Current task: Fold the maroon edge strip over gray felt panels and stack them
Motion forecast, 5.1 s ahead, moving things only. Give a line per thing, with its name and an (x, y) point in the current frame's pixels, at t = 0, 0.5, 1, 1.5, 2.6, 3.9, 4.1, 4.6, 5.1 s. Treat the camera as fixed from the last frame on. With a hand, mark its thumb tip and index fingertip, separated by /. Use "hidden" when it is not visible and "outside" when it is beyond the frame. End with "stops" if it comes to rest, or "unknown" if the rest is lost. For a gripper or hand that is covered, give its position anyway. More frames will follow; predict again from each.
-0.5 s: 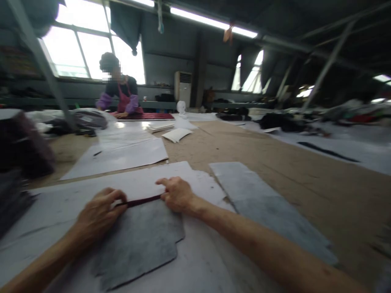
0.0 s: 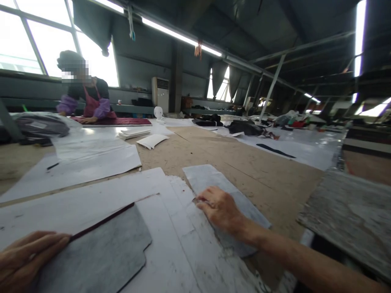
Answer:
gray felt panel with maroon edge: (243, 216) (240, 220) (241, 218) (278, 249) outside outside outside outside outside
right hand: (200, 202)/(197, 203) (221, 210)/(223, 215) (227, 194)/(228, 199) (256, 217)/(255, 219) (158, 277)/(149, 286) (177, 268)/(168, 281) (183, 233)/(178, 238) outside outside

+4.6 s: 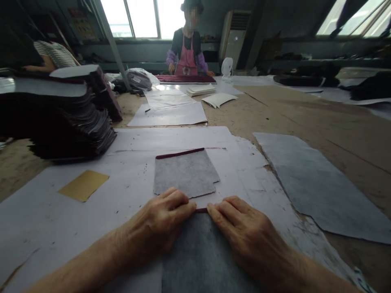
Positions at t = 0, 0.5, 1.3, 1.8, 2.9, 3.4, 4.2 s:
gray felt panel with maroon edge: (205, 259) (197, 261) (193, 252) (192, 246) (197, 258) (205, 270) (193, 178)
left hand: (184, 214)/(203, 210) (178, 219)/(190, 225) (156, 219)/(173, 215) (148, 229)/(169, 217) (147, 253)/(166, 235) (176, 222)/(176, 233) (165, 152)/(169, 156)
right hand: (222, 218)/(206, 212) (215, 223)/(201, 212) (193, 225)/(177, 215) (188, 217)/(175, 222) (196, 211)/(192, 214) (199, 223)/(194, 226) (202, 145)/(199, 149)

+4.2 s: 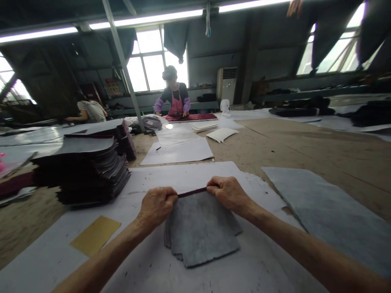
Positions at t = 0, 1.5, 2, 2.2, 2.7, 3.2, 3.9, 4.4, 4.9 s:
gray felt panel with maroon edge: (205, 226) hidden hidden hidden (190, 228) (193, 229) (194, 225) stops
gray felt panel with maroon edge: (345, 232) (345, 232) (345, 232) (345, 232) (345, 232) (375, 261) (380, 259) outside outside

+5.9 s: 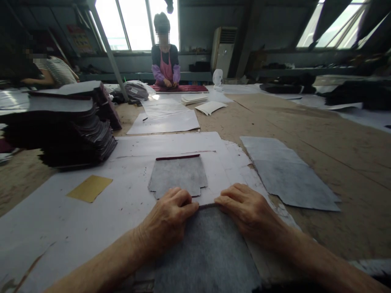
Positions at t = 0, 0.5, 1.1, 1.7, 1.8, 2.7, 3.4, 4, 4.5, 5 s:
gray felt panel with maroon edge: (206, 252) (207, 257) (206, 258) (198, 256) (200, 256) (208, 250) (208, 250) (206, 254) (205, 248) (208, 257)
left hand: (188, 207)/(202, 209) (194, 218)/(203, 214) (195, 218)/(202, 214) (165, 212)/(182, 210) (167, 215)/(182, 212) (147, 231)/(162, 220) (141, 244)/(162, 228) (139, 232)/(159, 220) (167, 212)/(179, 205) (165, 239)/(177, 224)
right hand: (224, 203)/(215, 204) (227, 215)/(215, 209) (236, 205)/(222, 203) (208, 215)/(193, 206) (207, 217)/(192, 209) (189, 219)/(166, 211) (192, 218)/(161, 209) (186, 222)/(173, 221) (198, 210)/(185, 204) (189, 225)/(175, 228)

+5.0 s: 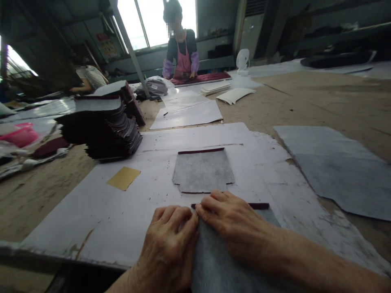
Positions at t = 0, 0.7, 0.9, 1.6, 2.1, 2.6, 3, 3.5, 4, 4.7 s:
gray felt panel with maroon edge: (235, 256) (221, 252) (220, 263) (220, 254) (223, 258) (218, 261) (220, 267) (227, 265) stops
left hand: (192, 233)/(203, 220) (201, 208)/(210, 193) (195, 216)/(199, 189) (195, 214)/(190, 225) (194, 220)/(191, 223) (187, 220)/(183, 208) (227, 229)/(244, 215) (240, 214)/(245, 226) (237, 215)/(248, 214) (237, 217)/(245, 222)
right hand: (216, 222)/(201, 223) (233, 211)/(234, 213) (243, 232)/(240, 222) (256, 229)/(258, 220) (252, 215)/(254, 217) (257, 228)/(256, 230) (248, 229)/(252, 232) (252, 222)/(253, 233) (249, 217)/(255, 235) (249, 223)/(258, 240)

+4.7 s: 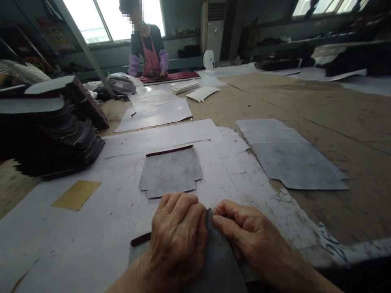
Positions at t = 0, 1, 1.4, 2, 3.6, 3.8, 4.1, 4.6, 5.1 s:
gray felt panel with maroon edge: (189, 267) (192, 267) (193, 265) (192, 264) (202, 224) (184, 215) (180, 209) (172, 173) (176, 174)
left hand: (200, 214)/(208, 217) (202, 214)/(208, 206) (209, 215)/(214, 212) (209, 212)/(208, 222) (166, 223)/(167, 234) unknown
right hand: (212, 217)/(220, 231) (214, 216)/(221, 233) (214, 217)/(220, 233) (214, 218)/(220, 236) (214, 190)/(223, 202) (205, 174)/(213, 185) (197, 163)/(204, 172) (192, 141)/(193, 147) (193, 144)/(194, 147)

